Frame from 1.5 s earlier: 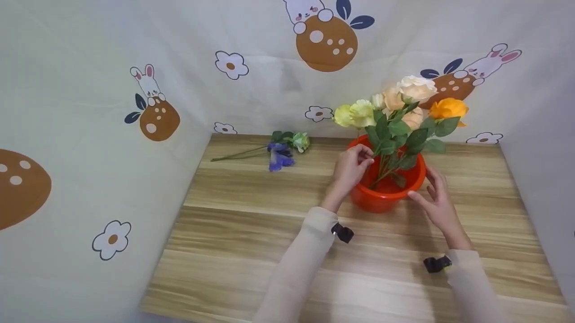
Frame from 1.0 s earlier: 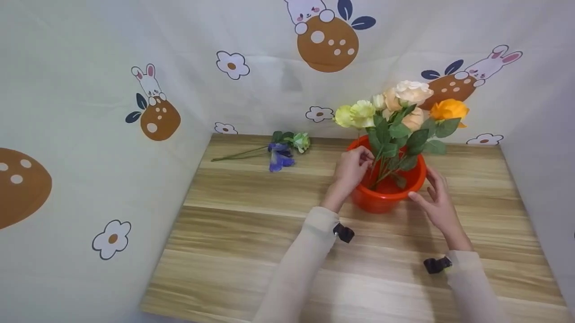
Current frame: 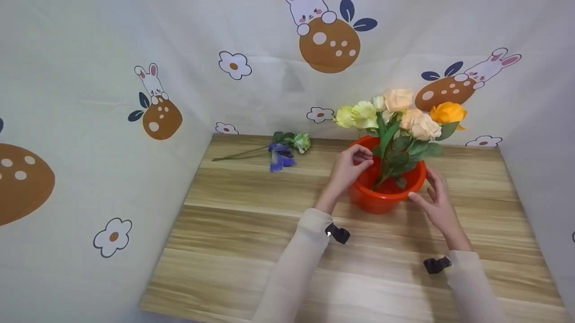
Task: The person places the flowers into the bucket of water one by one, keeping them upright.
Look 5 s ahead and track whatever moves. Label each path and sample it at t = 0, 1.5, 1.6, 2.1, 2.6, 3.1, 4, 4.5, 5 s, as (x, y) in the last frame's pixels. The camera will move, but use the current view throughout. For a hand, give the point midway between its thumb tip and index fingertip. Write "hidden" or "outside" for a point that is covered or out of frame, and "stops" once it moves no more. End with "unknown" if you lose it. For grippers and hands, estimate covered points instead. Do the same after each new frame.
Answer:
left hand: (369, 160) (336, 160) (334, 161) (318, 162) (299, 161) (275, 156) (259, 152) (258, 153) (257, 160)

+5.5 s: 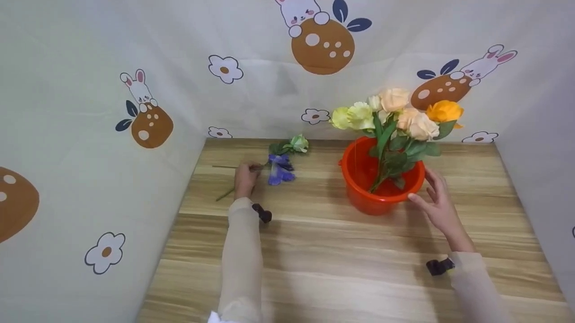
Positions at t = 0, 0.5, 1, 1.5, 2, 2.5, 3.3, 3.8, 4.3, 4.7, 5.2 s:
light green rose: (270, 159) (271, 159) (267, 159) (265, 157) (269, 158) (270, 154) (273, 153) (272, 151) (277, 160) (287, 177) (288, 177)
blue-purple iris: (274, 168) (273, 169) (271, 167) (273, 165) (278, 165) (273, 164) (272, 166) (275, 164) (285, 172) (291, 187) (293, 190)
left hand: (256, 172) (256, 172) (252, 168) (249, 168) (252, 170) (254, 167) (258, 170) (253, 166) (260, 168) (270, 184) (272, 185)

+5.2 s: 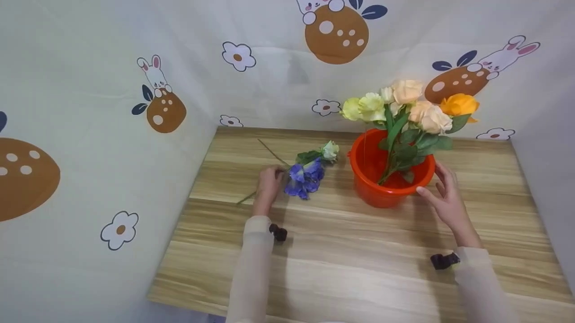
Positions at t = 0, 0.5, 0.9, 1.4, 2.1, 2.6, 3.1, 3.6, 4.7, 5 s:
light green rose: (296, 166) (293, 142) (293, 121) (302, 106) (339, 87) (376, 78) (391, 89) (391, 105) (395, 118) (395, 118)
left hand: (280, 174) (276, 157) (278, 143) (287, 132) (325, 117) (361, 114) (378, 122) (377, 134) (356, 139) (343, 138)

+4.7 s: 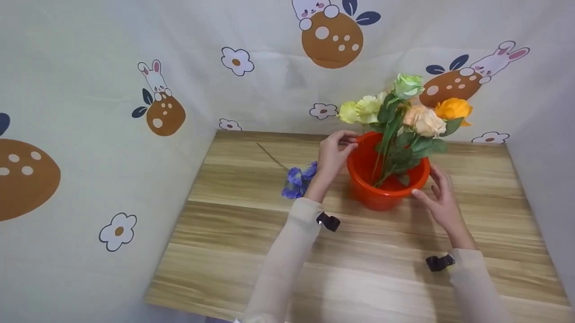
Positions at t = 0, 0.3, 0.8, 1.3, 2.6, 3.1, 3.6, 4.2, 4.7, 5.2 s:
blue-purple iris: (295, 176) (295, 176) (295, 176) (295, 176) (292, 173) (294, 175) (297, 164) (294, 132) (289, 102) (292, 82)
left hand: (353, 142) (340, 140) (313, 141) (292, 146) (278, 167) (276, 170) (276, 173) (275, 155) (282, 133) (306, 118)

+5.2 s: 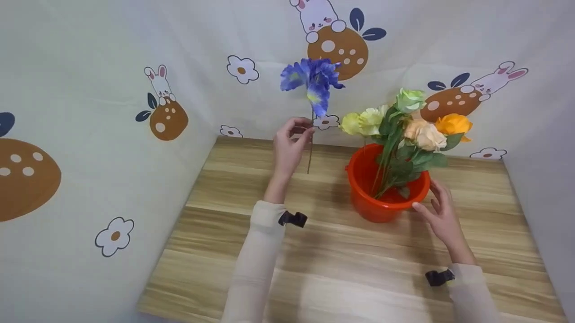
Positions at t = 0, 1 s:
blue-purple iris: (313, 97) (371, 126)
left hand: (310, 128) (367, 156)

